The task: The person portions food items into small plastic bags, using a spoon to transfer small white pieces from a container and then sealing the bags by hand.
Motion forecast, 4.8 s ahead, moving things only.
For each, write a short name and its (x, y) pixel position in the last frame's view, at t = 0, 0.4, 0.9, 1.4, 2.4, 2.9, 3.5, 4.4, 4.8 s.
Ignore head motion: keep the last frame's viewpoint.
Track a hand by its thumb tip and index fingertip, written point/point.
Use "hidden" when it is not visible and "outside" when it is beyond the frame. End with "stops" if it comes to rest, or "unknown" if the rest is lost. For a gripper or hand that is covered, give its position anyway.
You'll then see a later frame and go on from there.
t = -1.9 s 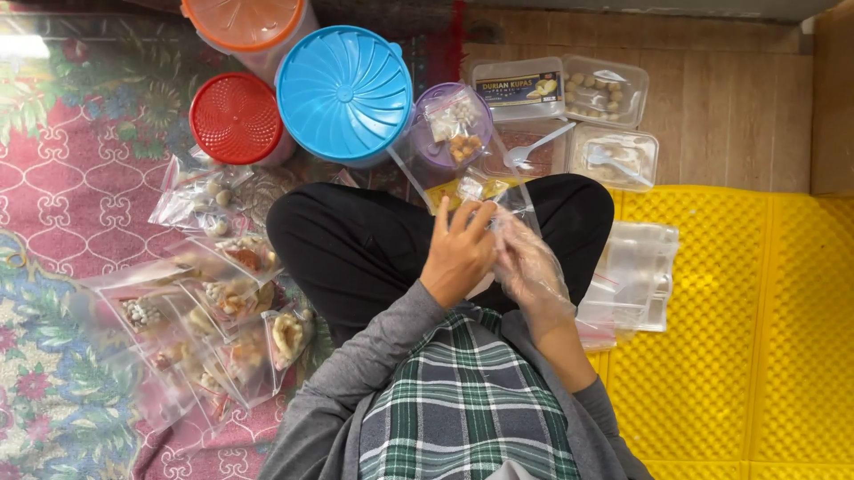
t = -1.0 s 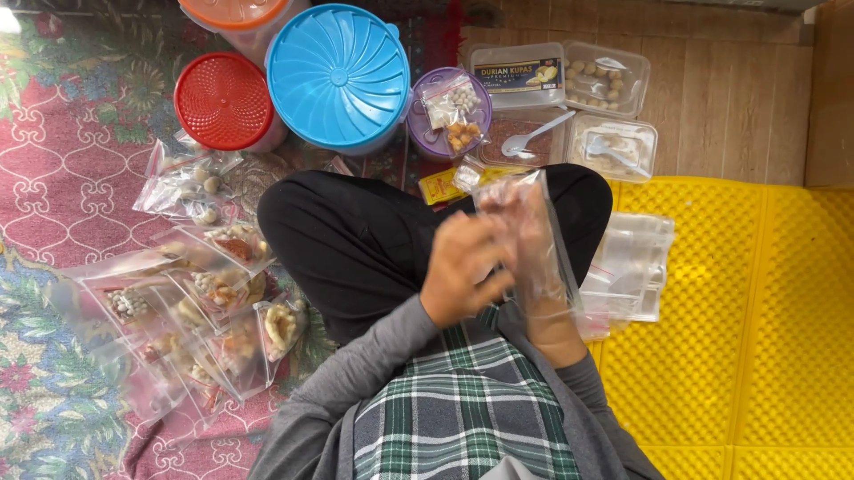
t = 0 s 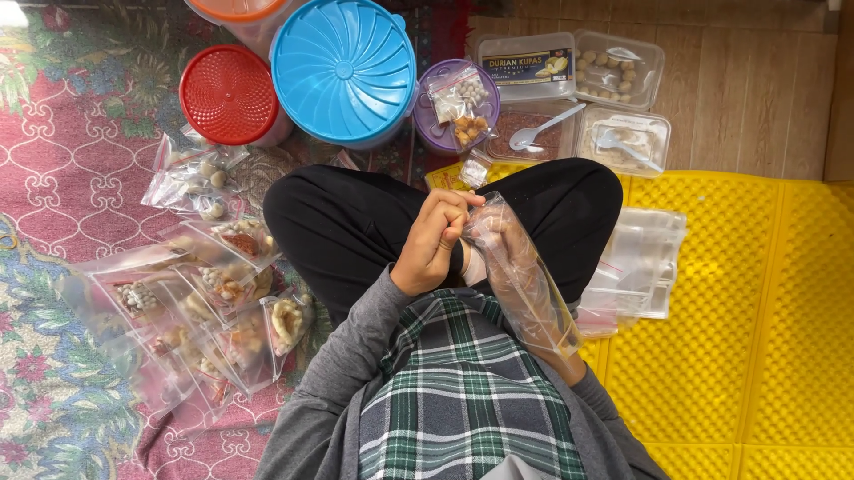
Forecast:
clear plastic bag: (523, 276) (509, 266) (491, 247) (467, 212) (413, 153) (497, 155) (505, 105) (504, 62) (537, 50)
clear rectangular lid: (618, 71) (618, 71) (618, 71) (618, 71) (618, 71) (624, 68) (647, 126) (663, 99) (663, 99)
small beige food ball: hidden hidden hidden hidden hidden hidden hidden (647, 39) (614, 81)
left hand: (455, 230)/(460, 236) (447, 241)/(450, 168) (431, 207)/(456, 155) (458, 218)/(470, 168) (397, 175)/(403, 128) (449, 151)/(494, 117) (470, 97)/(502, 79) (464, 58)/(500, 50) (503, 26)/(523, 53)
right hand: (472, 226)/(471, 223) (461, 216)/(462, 205) (501, 227)/(501, 213) (523, 264)/(522, 246) (470, 265)/(458, 245) (658, 101)/(663, 102) (697, 132)/(691, 138) (636, 45)/(646, 33) (603, 112)/(624, 93)

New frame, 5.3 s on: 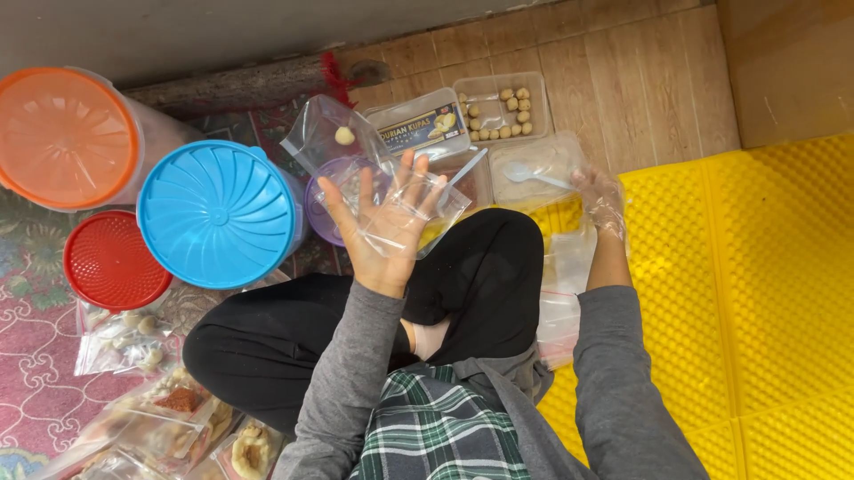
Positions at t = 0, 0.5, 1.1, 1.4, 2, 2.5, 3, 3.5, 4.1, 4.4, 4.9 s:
clear plastic bag: (374, 176) (323, 179) (21, 419) (27, 425) (43, 396) (23, 446) (75, 386) (78, 375) (74, 359) (77, 354) (99, 344)
clear rectangular lid: (539, 171) (561, 108) (500, 101) (491, 104) (503, 108) stops
small beige food ball: (344, 136) (291, 121) outside outside outside outside (10, 376) outside outside (1, 355) (27, 349)
round blue lid: (218, 215) (218, 215) (218, 215) (218, 215) (218, 215) (218, 215) (212, 221) (193, 225) (5, 191) stops
pale curved snack piece: hidden hidden hidden hidden hidden hidden hidden hidden hidden (216, 217) (183, 297)
left hand: (320, 183)/(369, 164) (254, 206)/(319, 166) outside/(26, 374) outside/(28, 381) outside/(50, 368) outside/(25, 410) (64, 434)/(91, 368) (38, 440)/(80, 349) (42, 426)/(75, 339) (42, 421)/(79, 337) (52, 401)/(104, 335)
right hand: (574, 171)/(586, 166) (593, 129)/(592, 123) (528, 118)/(533, 125) (517, 123)/(524, 126) (533, 121)/(544, 121) (531, 82)/(548, 69) (233, 176)/(250, 156) (235, 158)/(244, 159) (147, 185)/(146, 181) (227, 226)/(223, 214) (201, 313)/(199, 292)

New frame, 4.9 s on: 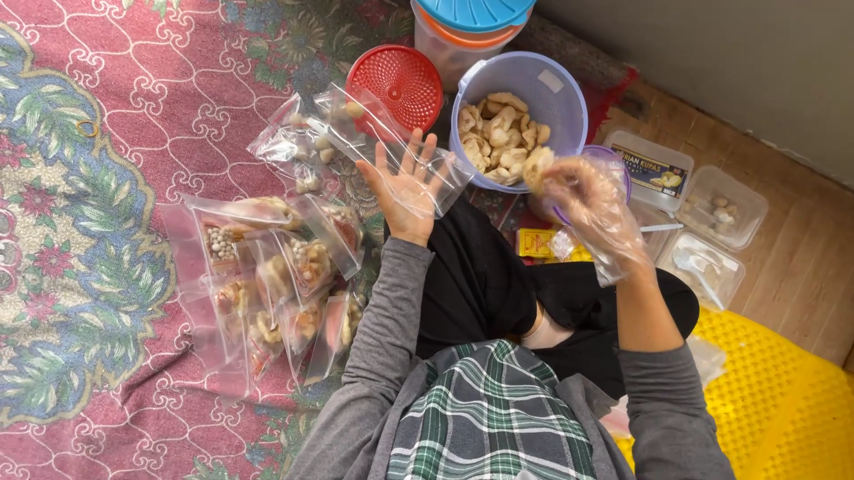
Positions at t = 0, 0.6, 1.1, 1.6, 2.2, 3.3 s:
clear plastic bag: (394, 149) (390, 154) (391, 144) (351, 157) (180, 187) (254, 154)
small beige food ball: (351, 111) (350, 104) (352, 91) (326, 116) (117, 139) (203, 112)
round blue lid: (475, 4) (475, 4) (464, 9) (487, 22) outside outside
left hand: (352, 165)/(378, 144) (348, 182)/(381, 135) (361, 174)/(377, 130) (303, 188)/(357, 141) (124, 239)/(181, 149) (211, 184)/(254, 135)
right hand: (548, 189)/(546, 172) (508, 90)/(509, 85) (525, 21)/(530, 17) (546, 17)/(560, 14) (311, 177)/(311, 157) (371, 179)/(360, 150)

